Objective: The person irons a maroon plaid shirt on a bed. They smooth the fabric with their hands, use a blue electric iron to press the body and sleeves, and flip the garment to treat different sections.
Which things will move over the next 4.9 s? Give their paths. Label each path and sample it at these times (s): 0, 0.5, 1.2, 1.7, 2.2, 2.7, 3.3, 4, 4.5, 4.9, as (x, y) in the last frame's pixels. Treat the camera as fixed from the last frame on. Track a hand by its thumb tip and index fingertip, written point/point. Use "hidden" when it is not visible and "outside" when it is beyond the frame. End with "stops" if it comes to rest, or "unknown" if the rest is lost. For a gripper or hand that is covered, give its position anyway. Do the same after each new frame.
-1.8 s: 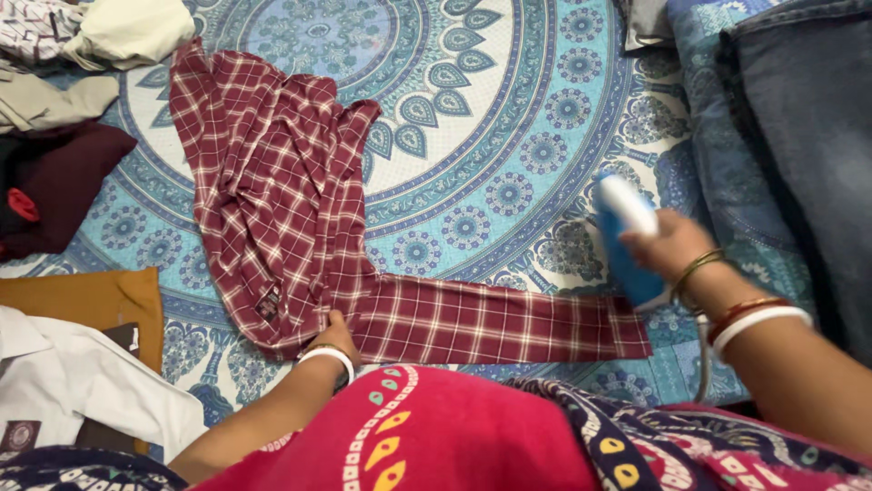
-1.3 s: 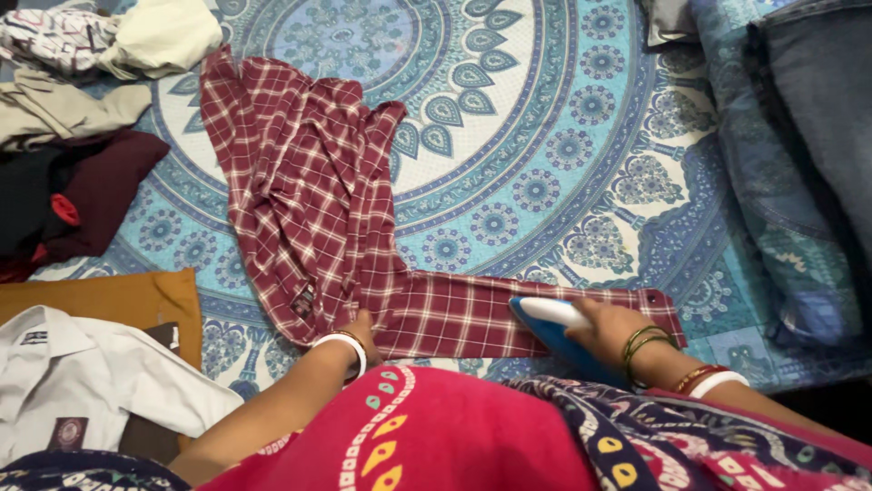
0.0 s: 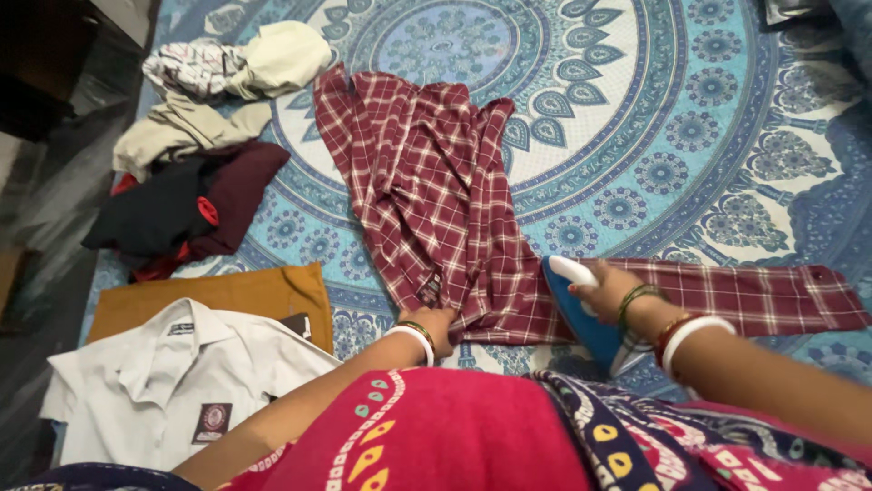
blue and white electric iron: (586, 311) (545, 297) (528, 325) (733, 313) (755, 301) (730, 305) (688, 288) (620, 301) (566, 283) (520, 317)
maroon plaid shirt: (439, 211) (426, 211) (425, 215) (422, 210) (423, 207) (428, 201) (433, 214) (419, 209) stops
left hand: (448, 352)/(450, 323) (444, 371)/(446, 325) (448, 366)/(446, 320) (461, 361)/(442, 333) (469, 359)/(443, 337) (473, 358)/(440, 332) (469, 369)/(448, 326) (456, 370)/(443, 328) (452, 370)/(437, 350) (450, 368)/(435, 350)
right hand: (569, 289)/(588, 285) (539, 277)/(552, 294) (530, 333)/(556, 324) (733, 280)/(765, 287) (758, 269)/(791, 273) (726, 272)/(753, 289) (683, 254)/(706, 275) (613, 273)/(636, 288) (553, 261)/(581, 271) (515, 327)/(543, 317)

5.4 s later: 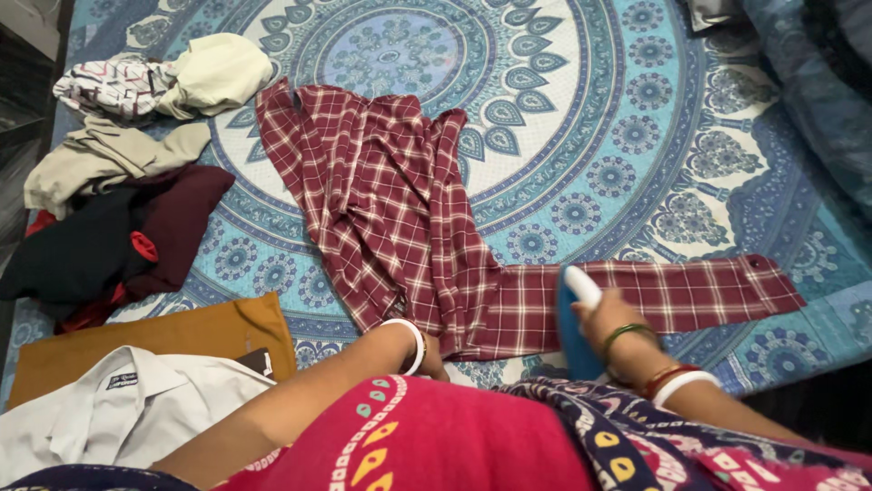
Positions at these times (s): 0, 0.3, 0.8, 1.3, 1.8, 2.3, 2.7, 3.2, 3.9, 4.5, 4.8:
blue and white electric iron: (580, 319) (687, 320) (731, 329) (730, 331) (698, 340) (684, 328) (644, 310) (583, 317) (692, 340) (749, 328) (750, 328)
left hand: (445, 392)/(428, 373) (446, 388)/(426, 365) (451, 390)/(431, 370) (452, 388)/(431, 372) (450, 391)/(427, 369) (445, 387)/(426, 364) (446, 389)/(424, 368) (444, 393)/(423, 371) (438, 390)/(422, 371) (427, 387)/(425, 359) (420, 386)/(416, 369)
right hand: (577, 306)/(602, 307) (689, 287)/(717, 302) (733, 286)/(761, 314) (735, 291)/(763, 321) (704, 298)/(721, 329) (683, 287)/(704, 313) (639, 273)/(658, 300) (571, 289)/(595, 296) (702, 305)/(741, 326) (757, 302)/(796, 318) (768, 297)/(803, 314)

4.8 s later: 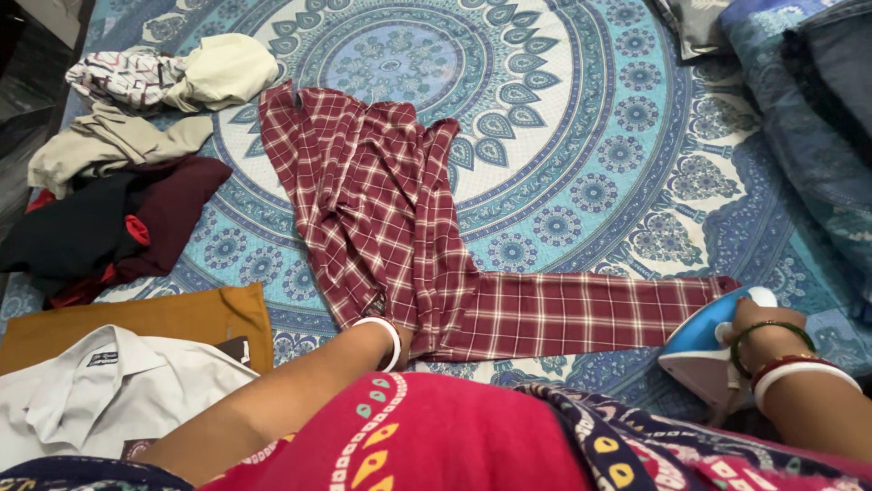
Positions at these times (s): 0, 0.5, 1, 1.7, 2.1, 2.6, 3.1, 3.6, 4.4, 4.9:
blue and white electric iron: (715, 341) (769, 327) (810, 256) (819, 266) stops
maroon plaid shirt: (381, 229) (379, 232) (379, 231) (379, 232) (381, 237) (384, 241) (301, 250) (279, 318) (414, 277) (425, 266)
left hand: (395, 374)/(393, 358) (394, 364)/(393, 354) (398, 357)/(396, 352) (397, 360)/(392, 348) (378, 357)/(378, 348) (369, 353)/(367, 325) (206, 248)/(192, 248) (206, 163)/(201, 157) (411, 182)/(399, 176) (417, 186)/(406, 184)
right hand: (737, 315)/(770, 335) (764, 288)/(799, 303) (790, 274)/(807, 255) (700, 349)/(710, 363) (710, 339)/(695, 336) (713, 331)/(707, 332) (604, 367)/(615, 370) (598, 384)/(605, 390) (687, 354)/(694, 356) (722, 346)/(735, 350)

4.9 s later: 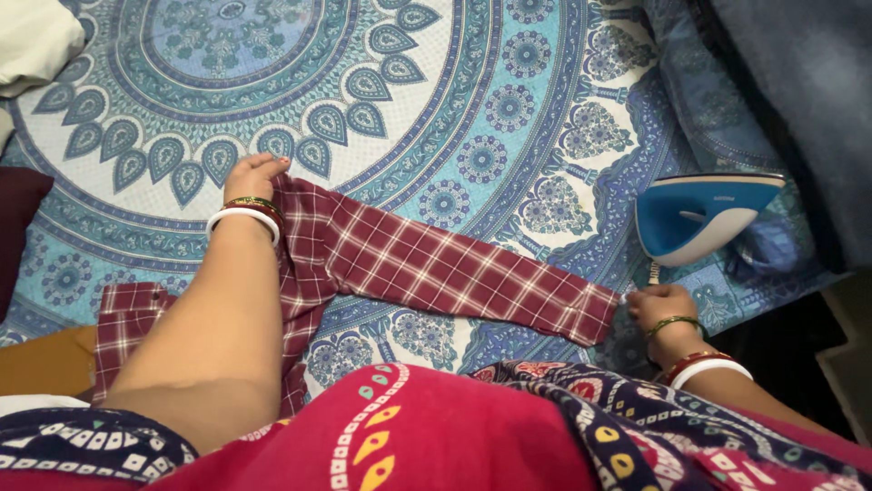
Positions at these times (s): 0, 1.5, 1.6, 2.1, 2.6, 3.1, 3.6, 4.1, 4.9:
blue and white electric iron: (699, 217) (503, 311) (496, 309) (460, 321) (392, 335) (399, 314) (358, 276) (381, 272) (512, 297)
maroon plaid shirt: (307, 266) (296, 306) (297, 309) (282, 316) (282, 316) (288, 310) (285, 311) (287, 321) (290, 293)
left hand: (285, 161)/(275, 156) (295, 275)/(275, 258) (297, 275)/(277, 258) (202, 279)/(144, 286) (200, 301)/(173, 308) (297, 264)/(276, 258) (294, 274)/(281, 265) (303, 282)/(292, 275) (275, 248)/(277, 260)
right hand: (628, 292)/(640, 293) (521, 305)/(522, 280) (511, 303)/(511, 274) (474, 318)/(473, 290) (409, 340)/(419, 313) (409, 309)/(431, 300) (360, 260)/(383, 258) (380, 255)/(403, 246) (517, 287)/(525, 272)

